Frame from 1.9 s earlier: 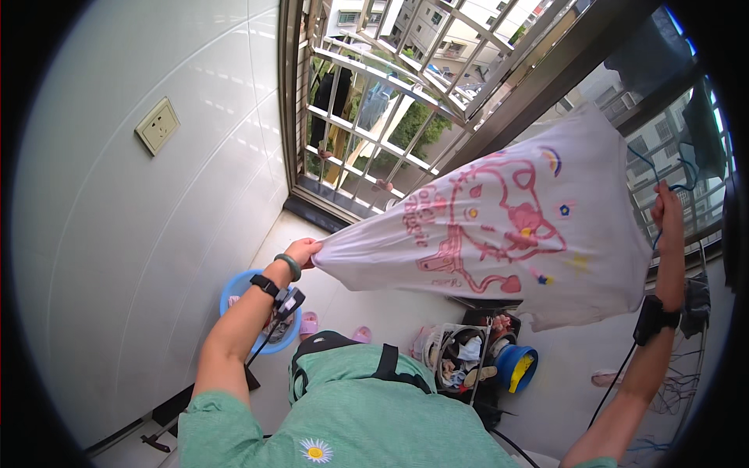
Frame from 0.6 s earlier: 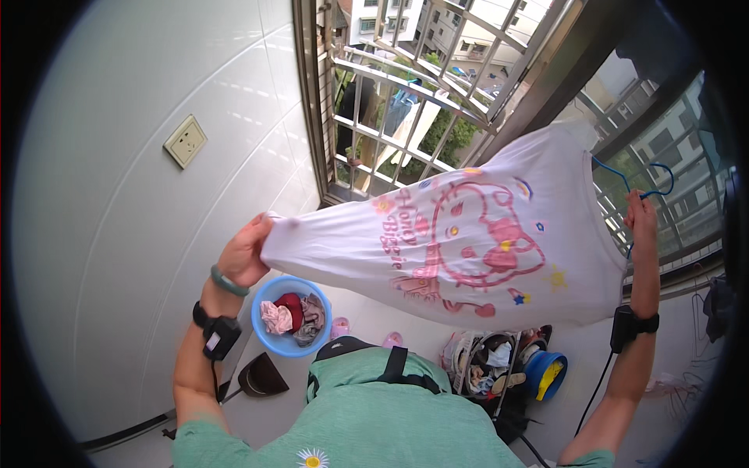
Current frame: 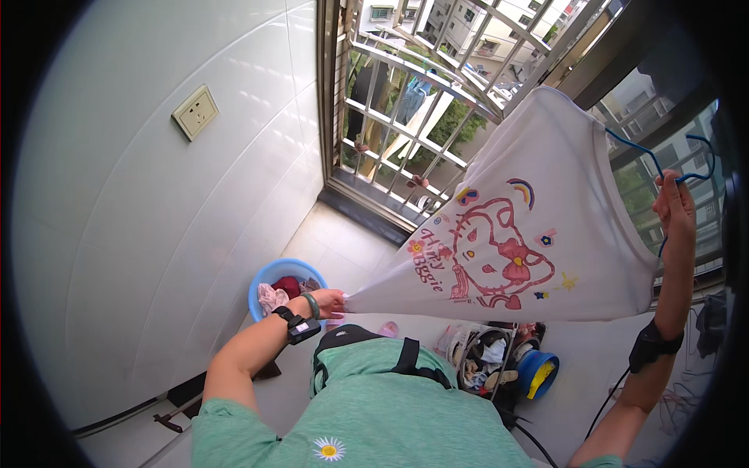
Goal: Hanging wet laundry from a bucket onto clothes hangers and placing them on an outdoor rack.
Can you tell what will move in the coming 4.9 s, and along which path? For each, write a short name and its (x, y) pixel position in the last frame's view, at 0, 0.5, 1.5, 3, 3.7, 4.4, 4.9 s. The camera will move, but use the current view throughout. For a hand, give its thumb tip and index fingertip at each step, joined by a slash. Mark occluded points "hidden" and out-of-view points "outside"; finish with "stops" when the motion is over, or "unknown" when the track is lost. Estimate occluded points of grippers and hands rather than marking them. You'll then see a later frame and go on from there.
white Hello Kitty shirt: (515, 234) (525, 217) (509, 227) (470, 247) (545, 267) (509, 200) (472, 278)
blue clothes hanger: (665, 183) hidden (651, 199) (605, 244) (627, 237) (724, 209) (587, 262)
left hand: (344, 301)/(349, 295) (393, 263)/(381, 245) (298, 211)/(301, 207) (318, 243)/(320, 243) (383, 284)/(379, 279) (426, 274)/(425, 265) (347, 281)/(349, 265)

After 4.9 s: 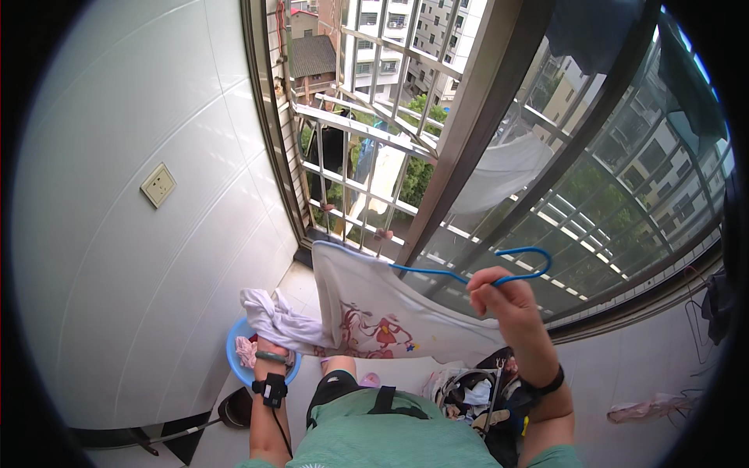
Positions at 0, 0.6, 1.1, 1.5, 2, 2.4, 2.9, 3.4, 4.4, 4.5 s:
white Hello Kitty shirt: (369, 316) (294, 173) (316, 65) (347, 54) (372, 51) (364, 48) (397, 56) (422, 105) (434, 128) (433, 127)
blue clothes hanger: (477, 282) (365, 124) (372, 32) (392, 28) (409, 32) (410, 34) (438, 26) (455, 49) (469, 94) (470, 95)
left hand: (276, 325)/(282, 312) (243, 179)/(271, 181) (313, 95)/(309, 74) (329, 75)/(321, 50) (337, 64)/(332, 52) (335, 68)/(331, 46) (376, 66)/(378, 74) (402, 124)/(402, 134) (401, 158)/(402, 167) (400, 156)/(402, 165)
right hand: (481, 285)/(470, 283) (369, 122)/(362, 123) (376, 27)/(370, 30) (393, 24)/(388, 27) (411, 29)/(405, 30) (414, 32)/(409, 33) (442, 24)/(443, 24) (455, 45)/(460, 48) (472, 90)/(478, 93) (472, 90)/(478, 93)

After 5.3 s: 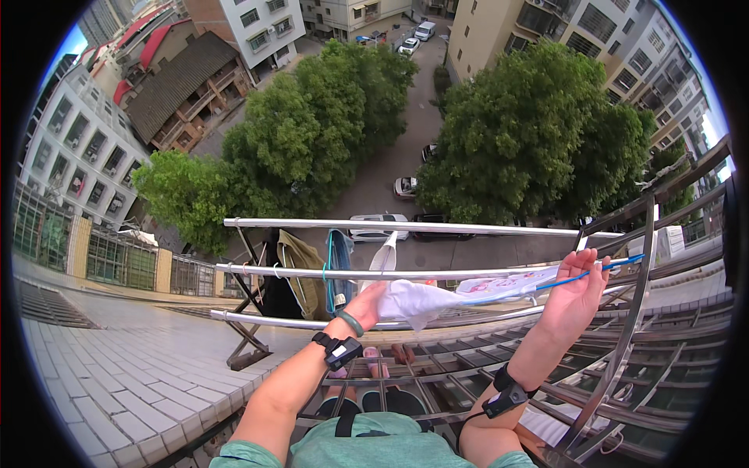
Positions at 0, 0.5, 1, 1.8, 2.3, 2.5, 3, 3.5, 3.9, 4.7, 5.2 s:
white Hello Kitty shirt: (451, 295) (439, 300) (434, 301) (449, 299) (443, 300) (434, 305) (418, 293) (406, 291) (409, 273) stops
blue clothes hanger: (583, 274) (550, 278) (526, 287) (511, 295) (486, 292) (468, 296) (441, 286) (428, 284) (431, 279) (422, 277) (422, 277)
left hand: (386, 284)/(391, 280) (385, 301)/(387, 299) (381, 297)/(384, 296) (387, 310)/(388, 309) (396, 326)/(396, 318) (393, 327)/(393, 320) (395, 328)/(395, 323) (397, 327)/(397, 322) (397, 325)/(398, 322) (329, 398)/(327, 388) (341, 421)/(327, 408)
right hand: (600, 264)/(604, 254) (563, 264)/(570, 258) (539, 271)/(544, 268) (530, 279)/(524, 277) (503, 279)/(498, 278) (481, 279)/(477, 279) (432, 284)/(434, 279) (418, 284)/(415, 285) (420, 283)/(419, 282) (443, 282)/(441, 276) (423, 293)/(416, 285)

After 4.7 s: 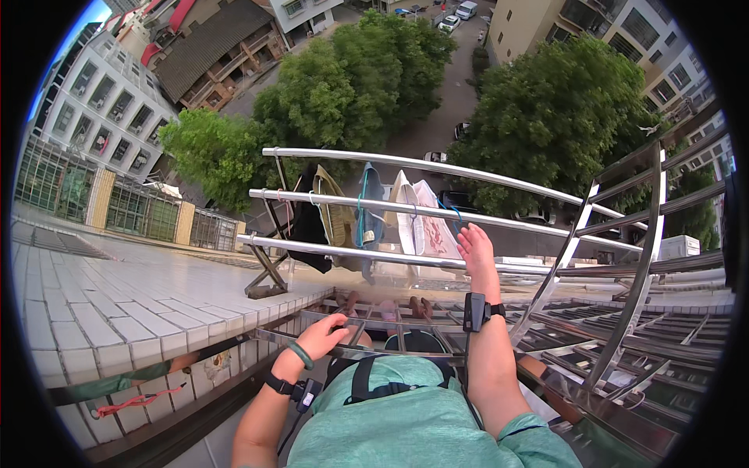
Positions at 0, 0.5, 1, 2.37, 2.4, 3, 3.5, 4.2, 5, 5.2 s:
left hand: (346, 329)/(345, 319) (354, 355)/(342, 340) (349, 357)/(332, 344) (421, 464)/(420, 461) (422, 465)/(421, 462) outside outside (398, 461)/(400, 459) (395, 462)/(394, 460) (389, 462)/(390, 460)
right hand: (471, 226)/(469, 222) (454, 222)/(448, 216) (410, 311)/(410, 300) (400, 272)/(405, 252) (399, 273)/(404, 253) (421, 377)/(416, 364) (428, 436)/(429, 428) (382, 454)/(380, 447) (356, 440)/(353, 434) (358, 442)/(359, 438)

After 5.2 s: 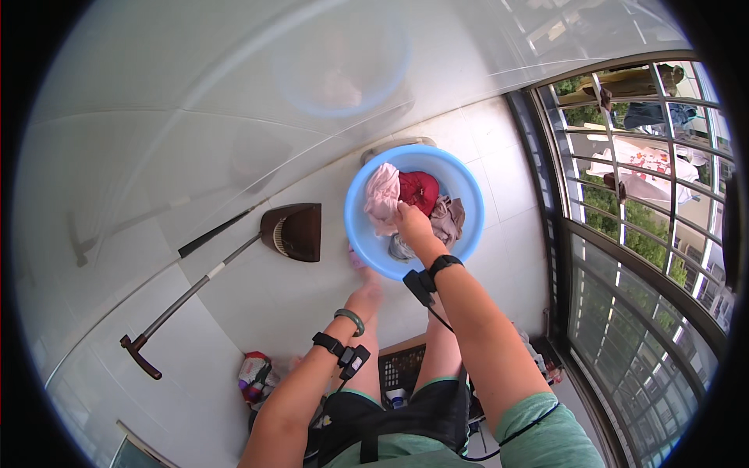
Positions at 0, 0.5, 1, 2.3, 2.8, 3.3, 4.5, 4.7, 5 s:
light pink garment: (382, 197) (409, 251) (440, 379) (424, 293) (430, 273) (431, 264) (415, 239) stops
dark red garment: (418, 192) (418, 192) (418, 192) (418, 192) (418, 192) (418, 192) (406, 198) stops
left hand: (378, 291)/(377, 287) (364, 262)/(376, 268) (379, 280)/(415, 286) (383, 263)/(386, 249) (394, 260)/(389, 241) (403, 281)/(392, 263) (396, 266)/(402, 259) (394, 260)/(400, 254) (397, 252)/(402, 247)
right hand: (395, 213)/(399, 210) (427, 275)/(433, 269) (410, 409)/(416, 397) (447, 307)/(449, 293) (437, 301)/(436, 288) (445, 291)/(444, 284) (419, 193)/(436, 175) (418, 192)/(436, 178) (419, 193)/(434, 181)

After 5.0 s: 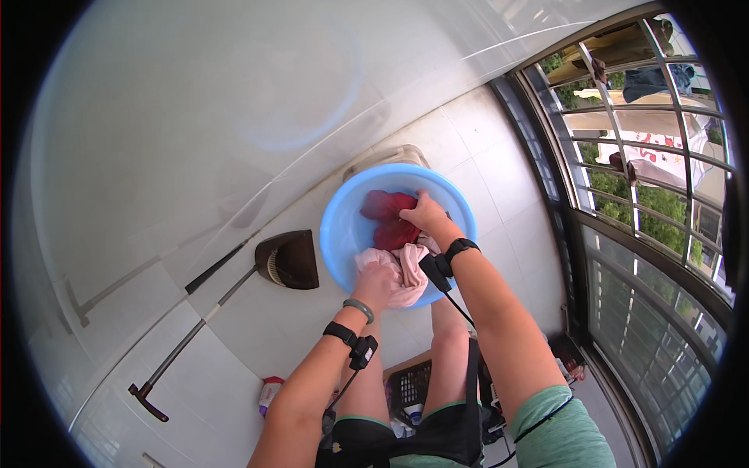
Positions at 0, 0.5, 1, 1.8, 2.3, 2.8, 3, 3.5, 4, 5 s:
light pink garment: (394, 273) (422, 260) stops
dark red garment: (390, 218) (399, 223) (404, 188) (403, 250) (393, 281) (394, 278) (398, 271) (421, 311) (390, 354) (386, 354)
light blue laundry basin: (398, 234) (398, 243) (400, 220) (406, 207) stops
left hand: (386, 277)/(391, 271) (357, 233)/(344, 219) (347, 258)/(344, 259) (332, 232)/(387, 220) (371, 241)/(394, 232) (369, 242)/(385, 233) (362, 259)/(383, 244) (334, 366)/(367, 326) (392, 312)/(414, 218) (301, 209)/(382, 222)
right hand: (402, 211)/(420, 194) (410, 206)/(418, 202) (419, 168)/(425, 169) (454, 269)/(441, 263) (423, 319)/(414, 292) (432, 295)/(435, 268) (448, 279)/(434, 260) (473, 264)/(435, 264) (394, 335)/(359, 342) (458, 415)/(442, 292)

